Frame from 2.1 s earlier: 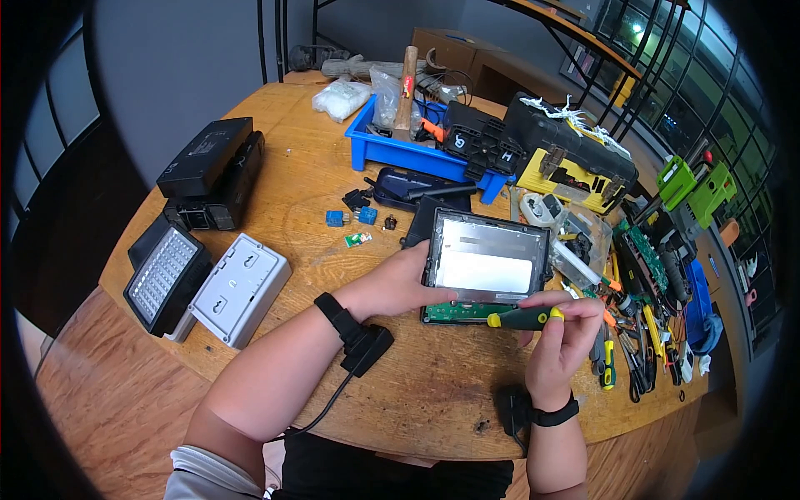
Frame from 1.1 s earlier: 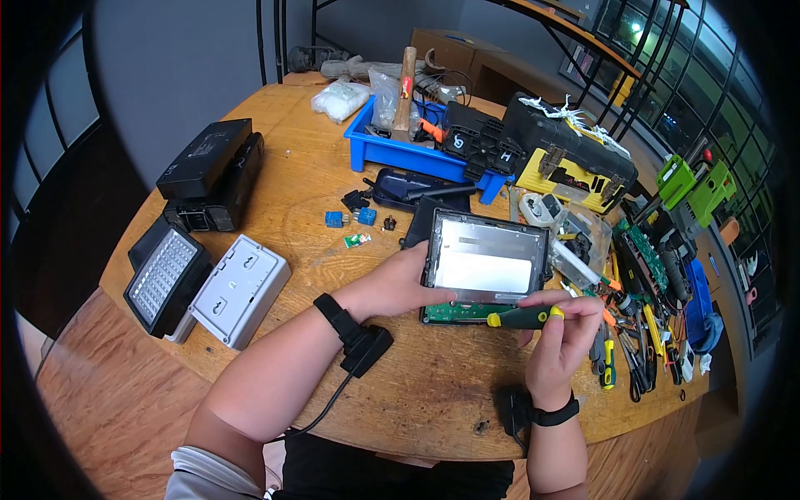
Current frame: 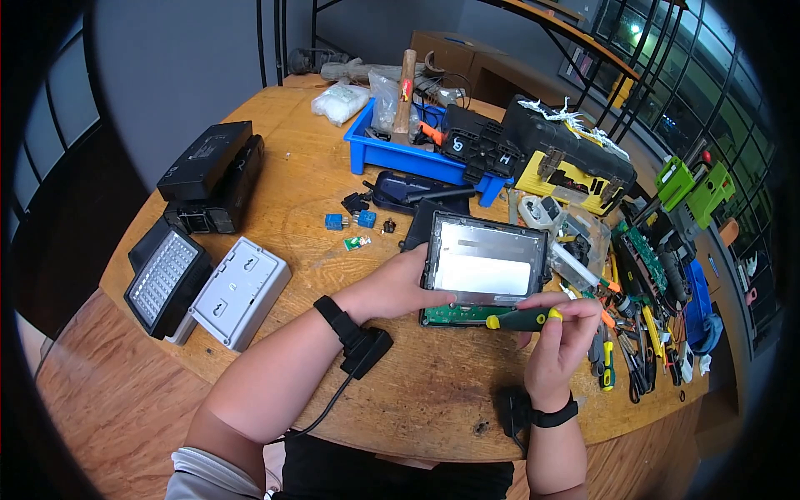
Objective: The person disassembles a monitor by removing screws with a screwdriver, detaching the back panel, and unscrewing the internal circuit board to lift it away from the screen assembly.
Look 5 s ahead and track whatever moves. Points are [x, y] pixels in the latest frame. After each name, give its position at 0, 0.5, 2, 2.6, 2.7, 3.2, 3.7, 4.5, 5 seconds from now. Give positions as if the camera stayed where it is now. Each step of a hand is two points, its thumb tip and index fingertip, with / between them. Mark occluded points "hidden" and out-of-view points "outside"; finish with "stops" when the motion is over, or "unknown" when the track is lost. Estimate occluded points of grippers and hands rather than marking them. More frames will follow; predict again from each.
green and yellow screwdriver: [516, 321] [516, 321] [516, 321] [516, 321] [516, 321] [516, 321] [516, 321] [519, 330] [546, 324]
right hand: [545, 315]/[561, 309] [546, 315]/[561, 310] [547, 314]/[561, 308] [548, 315]/[560, 307] [548, 315]/[560, 307] [547, 315]/[560, 308] [548, 315]/[561, 307] [489, 323]/[503, 318] [521, 313]/[552, 290]

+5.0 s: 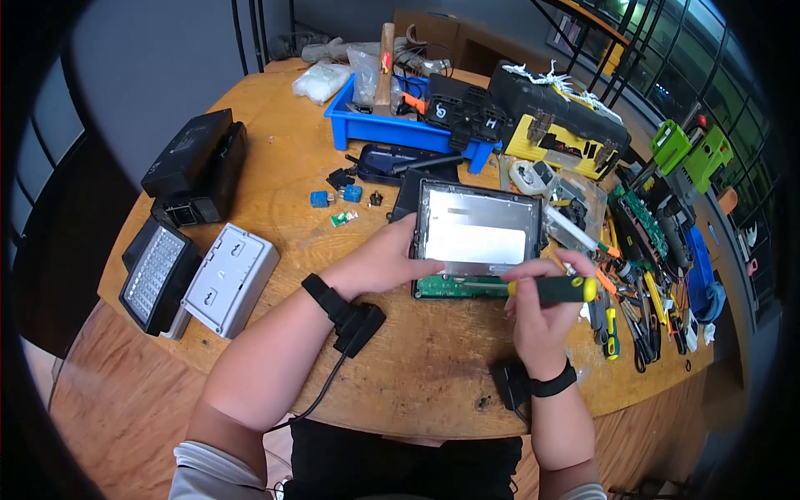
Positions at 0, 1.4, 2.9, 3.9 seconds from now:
green and yellow screwdriver: [542, 290] [518, 284] [504, 282] [502, 283]
left hand: [439, 267]/[439, 221] [444, 243]/[445, 216] [446, 263]/[448, 214] [444, 262]/[448, 215]
right hand: [515, 280]/[547, 255] [502, 287]/[521, 266] [517, 295]/[542, 285] [522, 294]/[541, 290]

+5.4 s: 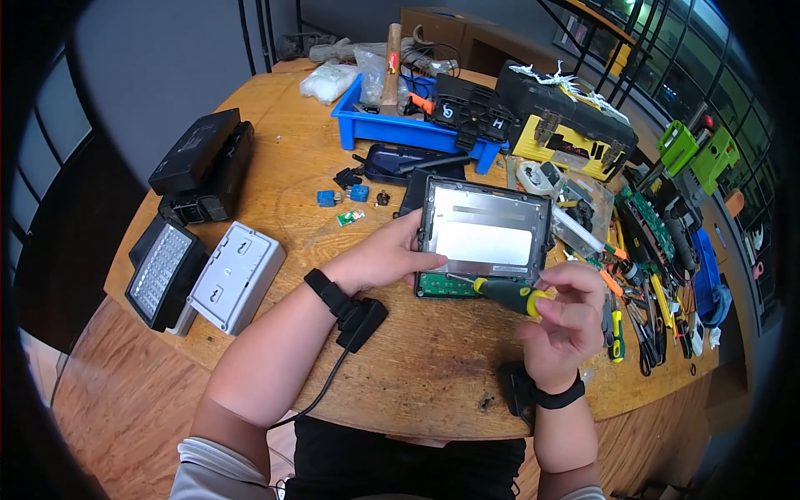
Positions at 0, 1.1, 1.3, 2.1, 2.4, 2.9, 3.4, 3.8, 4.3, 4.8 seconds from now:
green and yellow screwdriver: [504, 292] [508, 283] [510, 281] stops
right hand: [511, 314]/[541, 303] [524, 297]/[547, 294] [529, 290]/[550, 288] [530, 292]/[550, 289] unknown

